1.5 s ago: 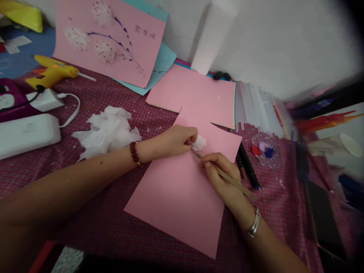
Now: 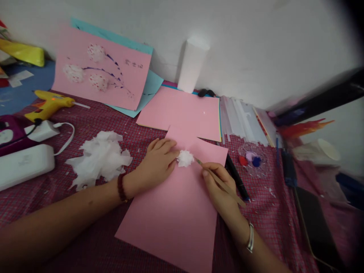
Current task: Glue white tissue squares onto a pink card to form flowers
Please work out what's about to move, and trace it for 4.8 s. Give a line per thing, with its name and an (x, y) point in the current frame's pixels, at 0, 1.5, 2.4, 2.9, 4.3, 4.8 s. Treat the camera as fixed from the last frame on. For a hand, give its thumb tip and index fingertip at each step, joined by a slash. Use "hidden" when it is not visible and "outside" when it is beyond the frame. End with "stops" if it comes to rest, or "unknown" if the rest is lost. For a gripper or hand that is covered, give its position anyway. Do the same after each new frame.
thin craft tweezers: (221, 183) (219, 181) (202, 188) (204, 188) (216, 174) (207, 201)
left hand: (174, 160)/(181, 154) (176, 153)/(176, 154) (171, 150)/(171, 147) (171, 162)/(175, 163) (34, 104)/(20, 118) unknown
right hand: (205, 171)/(202, 169) (204, 171)/(200, 168) (192, 177)/(184, 175) (194, 179)/(187, 179) (205, 173)/(199, 165) (198, 200)/(188, 195)

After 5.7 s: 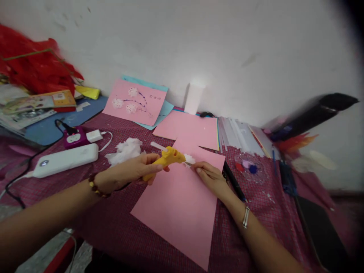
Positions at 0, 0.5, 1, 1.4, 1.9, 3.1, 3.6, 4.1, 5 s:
yellow hot glue gun: (167, 159) (166, 163) (155, 154) (157, 153) (157, 154) (165, 154) (169, 156) (168, 155) (158, 151)
thin craft tweezers: (202, 170) (205, 170) (212, 175) (205, 176) (212, 180) (210, 173) (210, 172) (211, 173) (208, 172)
left hand: (165, 167)/(168, 169) (167, 173)/(163, 180) (153, 161)/(152, 170) (155, 159)/(156, 168) (154, 160)/(156, 169) (163, 157)/(161, 170) (168, 158)/(161, 171) (166, 158)/(159, 171) (157, 159)/(149, 166)
right hand: (198, 168)/(192, 167) (199, 167)/(193, 167) (202, 172)/(196, 174) (196, 176)/(193, 177) (198, 175)/(196, 181) (202, 167)/(197, 168) stops

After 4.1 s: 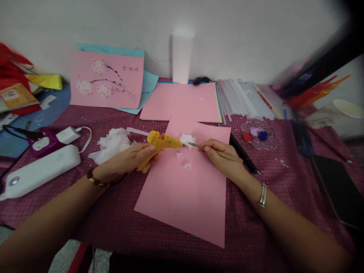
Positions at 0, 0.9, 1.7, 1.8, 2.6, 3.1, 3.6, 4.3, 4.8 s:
yellow hot glue gun: (160, 143) (144, 142) (80, 111) (83, 111) (78, 114) stops
thin craft tweezers: (216, 152) (212, 151) (214, 152) (216, 153) (221, 154) (221, 155) (218, 156) (222, 159) (218, 159)
small white tissue square: (179, 155) (179, 155) (179, 155) (179, 155) (179, 155) (179, 153) (176, 153) (188, 149) hidden
left hand: (159, 147)/(156, 162) (147, 151)/(140, 161) (90, 113)/(74, 119) (93, 114)/(78, 119) (173, 153)/(173, 157) (173, 153)/(174, 156) (174, 151)/(174, 153) (185, 145)/(184, 147) (182, 144)/(180, 146)
right hand: (204, 147)/(199, 149) (205, 148)/(198, 150) (204, 150)/(199, 150) (204, 149)/(199, 149) (207, 148)/(202, 149) (207, 149)/(202, 150) (206, 151)/(200, 153) (207, 152)/(203, 157) (205, 155)/(199, 156)

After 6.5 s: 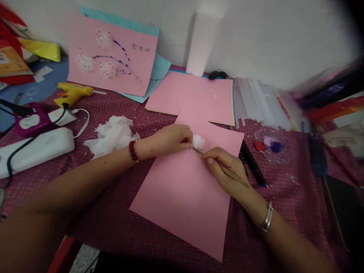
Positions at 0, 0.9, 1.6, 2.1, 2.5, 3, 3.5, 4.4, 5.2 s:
thin craft tweezers: (222, 168) (250, 159) (214, 173) (223, 172) (227, 170) (215, 171) (222, 174) (214, 171) (229, 160)
left hand: (188, 143)/(187, 147) (202, 161)/(198, 162) (179, 136)/(180, 135) (177, 143)/(181, 145) (184, 143)/(190, 142) (183, 143)/(191, 140) (166, 118)/(170, 119) (142, 114)/(147, 116) (148, 126)/(147, 128)
right hand: (210, 159)/(203, 159) (232, 148)/(229, 149) (201, 164)/(194, 163) (211, 161)/(204, 161) (214, 159)/(208, 161) (205, 163)/(197, 162) (209, 163)/(202, 162) (203, 163)/(197, 160) (214, 150)/(208, 152)

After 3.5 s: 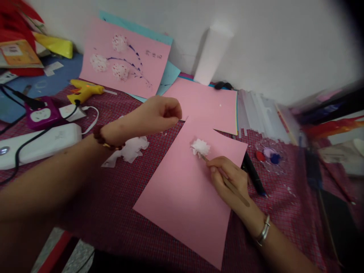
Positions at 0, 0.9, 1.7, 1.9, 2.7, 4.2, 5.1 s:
thin craft tweezers: (225, 180) (218, 178) (232, 168) (235, 172) (228, 172) (229, 176) (236, 176)
small white tissue square: hidden hidden (163, 131) (197, 146) (198, 154) hidden hidden
left hand: (177, 123)/(180, 124) (154, 118)/(158, 119) (159, 129)/(157, 131) (185, 143)/(188, 148) (194, 152)/(197, 153) (142, 134)/(147, 137) (188, 146)/(192, 150)
right hand: (213, 169)/(206, 167) (207, 169)/(201, 165) (219, 157)/(213, 159) (219, 160)/(213, 163) (214, 162)/(208, 161) (215, 166)/(210, 165) (218, 165)/(214, 169)

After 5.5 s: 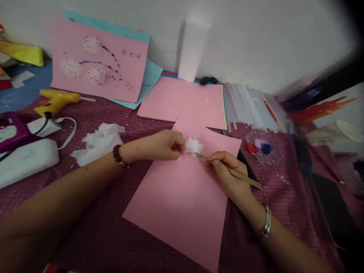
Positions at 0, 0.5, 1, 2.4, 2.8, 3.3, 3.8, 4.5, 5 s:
thin craft tweezers: (230, 171) (225, 178) (235, 178) (233, 181) (220, 177) (220, 172) (221, 167) (216, 176) (214, 179)
small white tissue square: (181, 157) (181, 161) (193, 156) hidden hidden hidden hidden hidden hidden
small white tissue square: hidden hidden hidden hidden hidden (154, 142) (183, 157) (187, 153) (183, 147)
left hand: (176, 153)/(182, 158) (179, 158)/(181, 162) (188, 155)/(189, 157) (157, 117)/(158, 119) (128, 160)/(125, 160) (149, 141)/(150, 145) (180, 150)/(183, 156) (182, 147)/(183, 152) (179, 146)/(184, 146)
right hand: (213, 159)/(208, 163) (210, 167)/(205, 168) (218, 166)/(212, 169) (211, 168)/(207, 171) (201, 171)/(201, 169) (204, 165)/(202, 165) (206, 159)/(205, 160) (203, 167)/(200, 168) (204, 168)/(200, 168)

